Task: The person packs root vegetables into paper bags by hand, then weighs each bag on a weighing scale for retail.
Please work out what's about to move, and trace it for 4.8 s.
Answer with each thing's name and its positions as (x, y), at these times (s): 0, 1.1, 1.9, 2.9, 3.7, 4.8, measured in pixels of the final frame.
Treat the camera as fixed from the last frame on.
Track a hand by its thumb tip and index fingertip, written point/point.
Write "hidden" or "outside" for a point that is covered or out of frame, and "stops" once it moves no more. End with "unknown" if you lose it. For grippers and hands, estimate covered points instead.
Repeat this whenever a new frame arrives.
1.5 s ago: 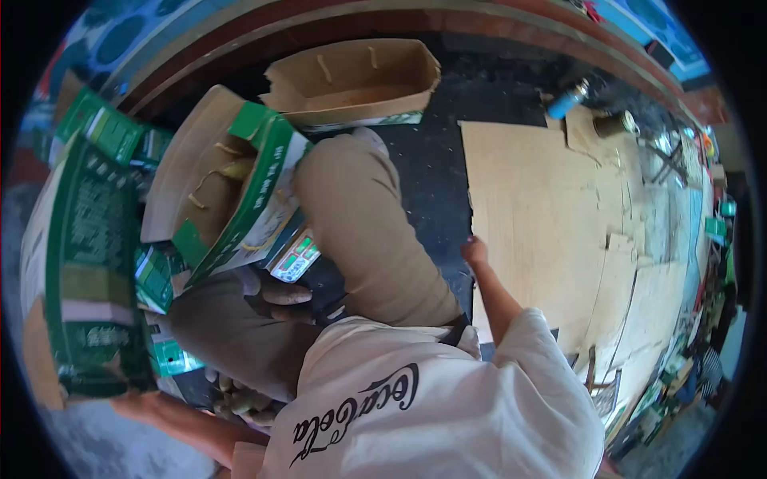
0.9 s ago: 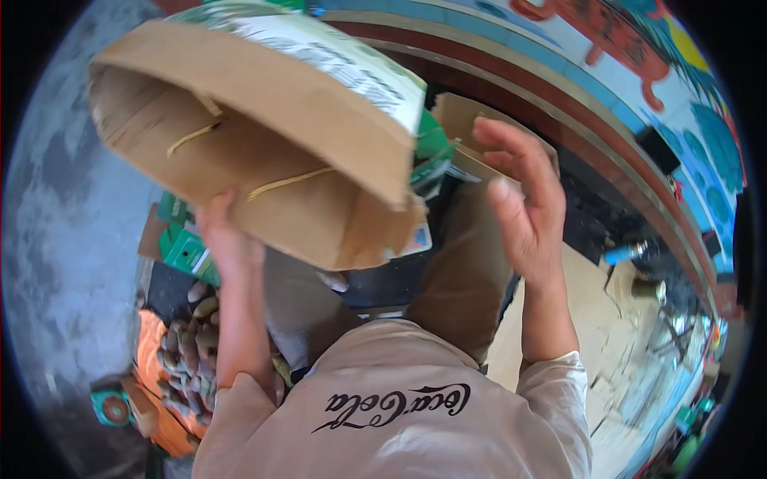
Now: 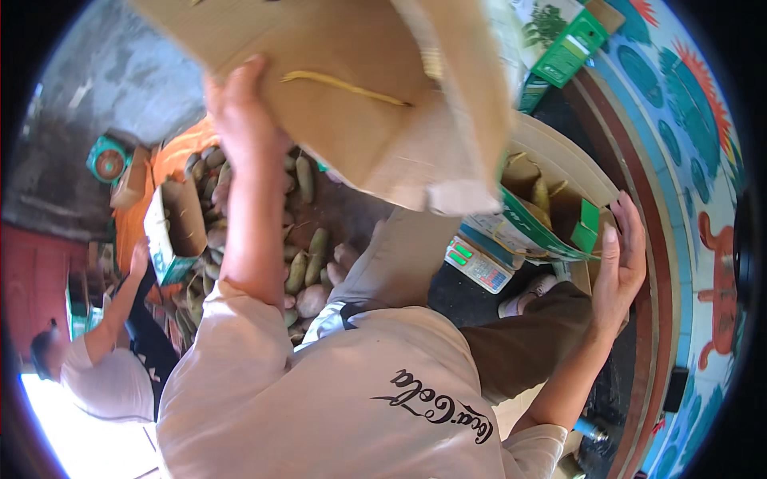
green printed paper bag without flaps: (354, 90) (279, 27) (387, 52) (347, 78) stops
green carton bag with flaps, holding radishes: (545, 198) (533, 177) hidden (532, 167) (536, 179) (540, 197)
left hand: (254, 61)/(246, 49) (213, 22)/(210, 18) outside (352, 111)/(344, 84) (335, 162)/(341, 156) (305, 150)/(311, 139)
right hand: (614, 229)/(627, 201) (566, 214)/(569, 199) unknown

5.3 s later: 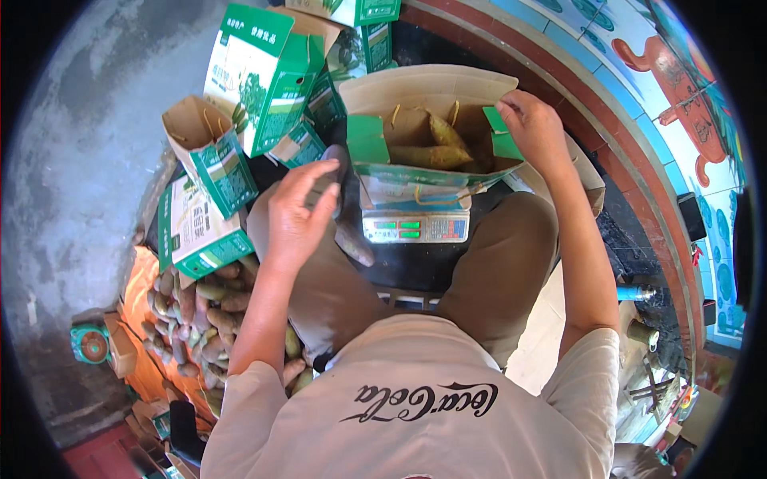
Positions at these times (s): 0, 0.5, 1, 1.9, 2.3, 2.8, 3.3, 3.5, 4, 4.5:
green carton bag with flaps, holding radishes: (431, 134) (429, 124) (488, 146) (571, 422) (536, 425) (610, 401) (610, 401) hidden hidden hidden
paper bag with torn brown rim: (580, 177) (580, 177) (580, 177) (580, 177) (580, 177) (580, 177) (549, 162) (542, 169) (552, 194) (467, 130)
left hand: (335, 189)/(336, 167) (373, 179)/(371, 170) (408, 159)/(406, 149) (550, 386)/(551, 386) (580, 251)/(583, 247) (369, 106)/(373, 102) (325, 131)/(330, 130) (318, 137)/(324, 135) (318, 138)/(326, 137) (326, 129)/(332, 129)
right hand: (503, 107)/(507, 105) (456, 89)/(459, 84) (532, 124)/(538, 122) (567, 459)/(566, 465) (553, 458)/(554, 462) (613, 308)/(620, 303) (552, 210)/(553, 200) (544, 221)/(546, 219) (569, 226)/(575, 228) (528, 167)/(532, 163)

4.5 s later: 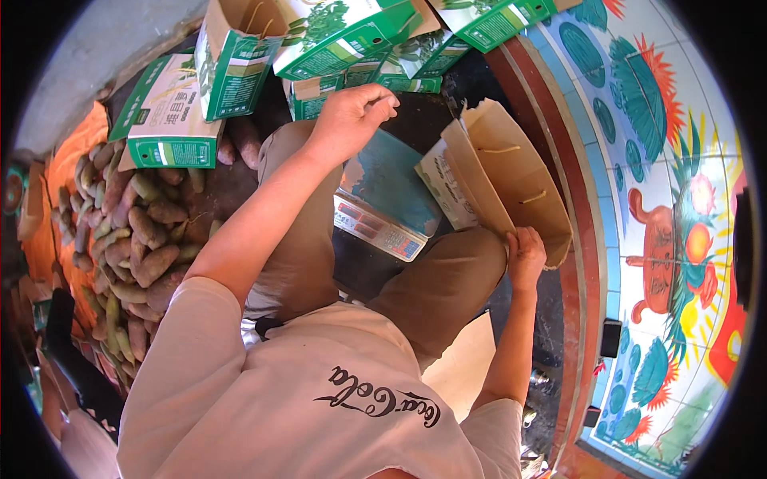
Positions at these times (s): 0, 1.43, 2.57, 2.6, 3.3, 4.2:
paper bag with torn brown rim: (497, 182) (433, 160) (433, 160) (433, 160) (434, 169) (434, 166)
long green radish: hidden (202, 275) (206, 282) (204, 280) (186, 204) (420, 164)
left hand: (394, 101)/(394, 104) (258, 236)/(255, 231) (212, 271)/(211, 264) (213, 272)/(211, 264) (171, 208)/(156, 203) (413, 144)/(404, 132)
right hand: (514, 235)/(519, 235) (535, 220)/(530, 218) (531, 197)/(526, 193) (529, 195)/(523, 190) (447, 207)/(450, 195) (422, 199)/(418, 199)

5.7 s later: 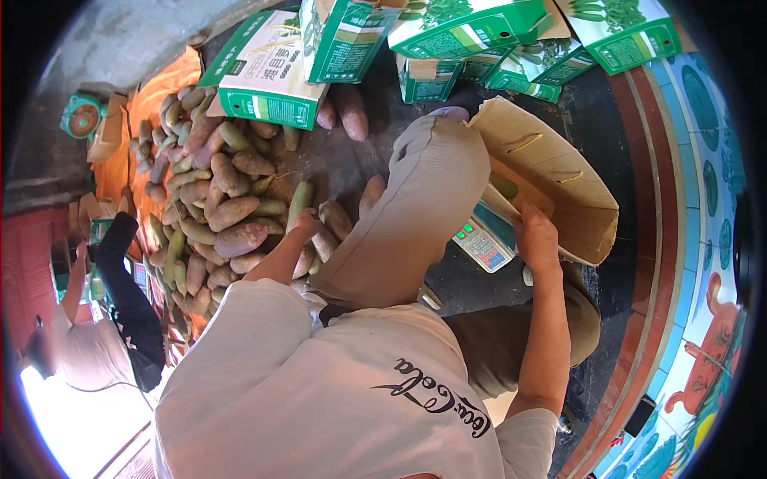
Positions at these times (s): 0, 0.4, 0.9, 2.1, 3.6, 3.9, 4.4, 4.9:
tapered reddish-brown root vegetable: (324, 243) (323, 251) hidden (537, 182) (550, 203) stops
small brown root vegetable: (336, 219) (336, 219) (336, 219) (336, 219) (336, 219) (340, 231) (338, 238) (324, 146)
left hand: (318, 224)/(318, 212) (327, 251)/(324, 232) (326, 258)/(320, 251) (536, 179)/(510, 161) (332, 226)/(338, 204) (334, 231)/(342, 215) (334, 246)/(333, 222) (326, 163)/(304, 143)
right hand: (519, 223)/(522, 215) (522, 221)/(525, 210) (517, 216)/(519, 206) (507, 205)/(504, 201) (522, 217)/(524, 208) (523, 218)/(526, 208) (519, 215)/(522, 206) (511, 209)/(514, 204)

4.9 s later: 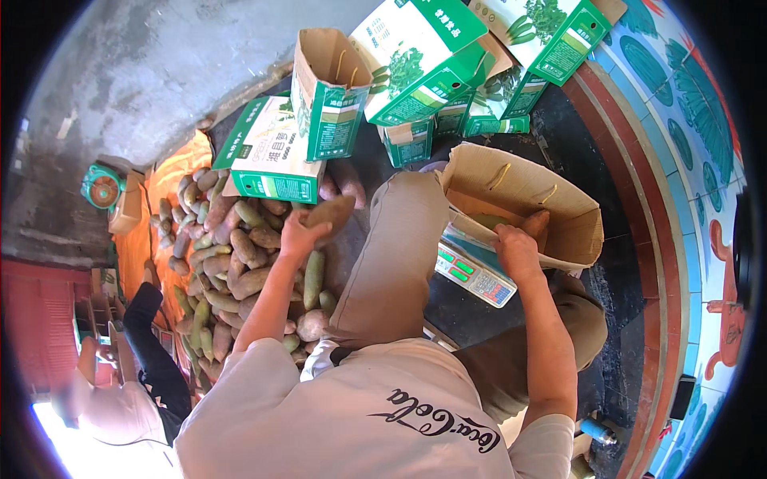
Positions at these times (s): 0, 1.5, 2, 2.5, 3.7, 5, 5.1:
small brown root vegetable: (328, 216) (511, 228) stops
plump brown root vegetable: hidden hidden hidden hidden (364, 292) (406, 125) (449, 144)
left hand: (332, 230)/(312, 216) (360, 238)/(357, 232) (385, 267)/(384, 245) (403, 261)/(397, 241) (353, 296)/(352, 274) (398, 148)/(380, 115) (446, 160)/(436, 122)

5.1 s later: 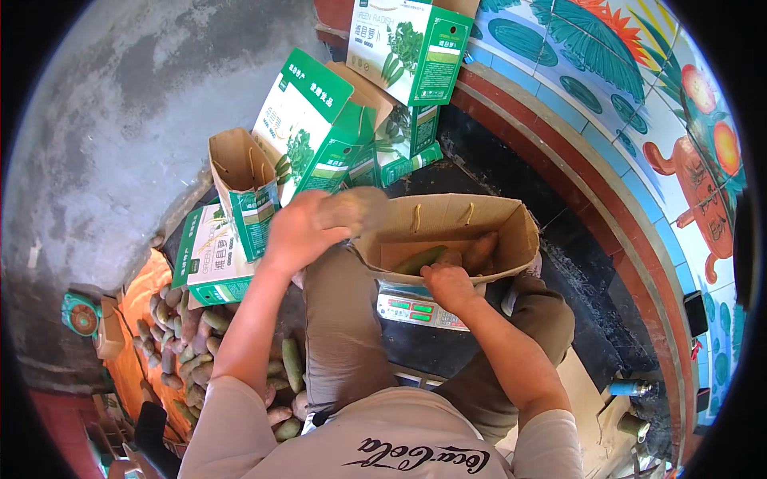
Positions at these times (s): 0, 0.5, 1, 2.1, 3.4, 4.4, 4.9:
plump brown root vegetable: (354, 211) (391, 245) (391, 245) (391, 245) (391, 245) (391, 245) hidden
large brown root vegetable: hidden hidden (303, 404) hidden (310, 222) (415, 236) (415, 236)
left hand: (347, 231)/(328, 200) (361, 207)/(357, 185) (288, 323)/(283, 319) (324, 406)/(317, 392) (307, 236)/(278, 216) (284, 298)/(280, 291) (324, 374)/(320, 369)
right hand: (436, 283)/(433, 281) (434, 279)/(432, 277) (435, 278)/(436, 274) (443, 279)/(441, 266) (433, 276)/(430, 273) (432, 281)/(434, 276) (437, 282)/(437, 274)

